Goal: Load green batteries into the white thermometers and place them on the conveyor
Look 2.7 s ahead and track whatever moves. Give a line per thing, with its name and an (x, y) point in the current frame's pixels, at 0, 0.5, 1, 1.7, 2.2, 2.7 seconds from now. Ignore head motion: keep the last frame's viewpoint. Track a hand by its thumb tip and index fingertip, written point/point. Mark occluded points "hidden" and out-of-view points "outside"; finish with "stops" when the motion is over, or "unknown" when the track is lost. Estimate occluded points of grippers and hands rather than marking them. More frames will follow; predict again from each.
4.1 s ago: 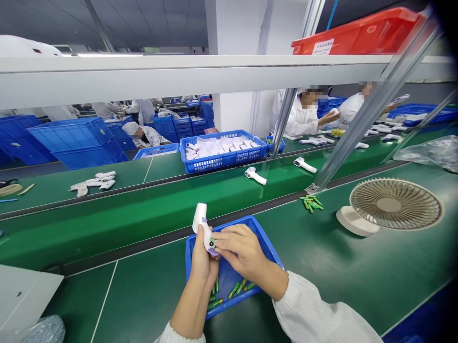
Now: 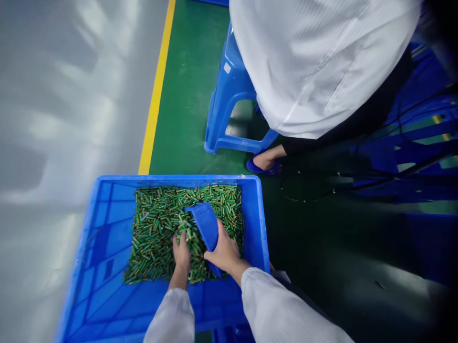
small blue plastic bin: (205, 233) (216, 234) (214, 232) stops
right hand: (209, 254)/(219, 218) (232, 240)/(238, 220) (229, 240)/(236, 220) (230, 239)/(238, 219) (233, 237)/(238, 218) (235, 238)/(238, 219)

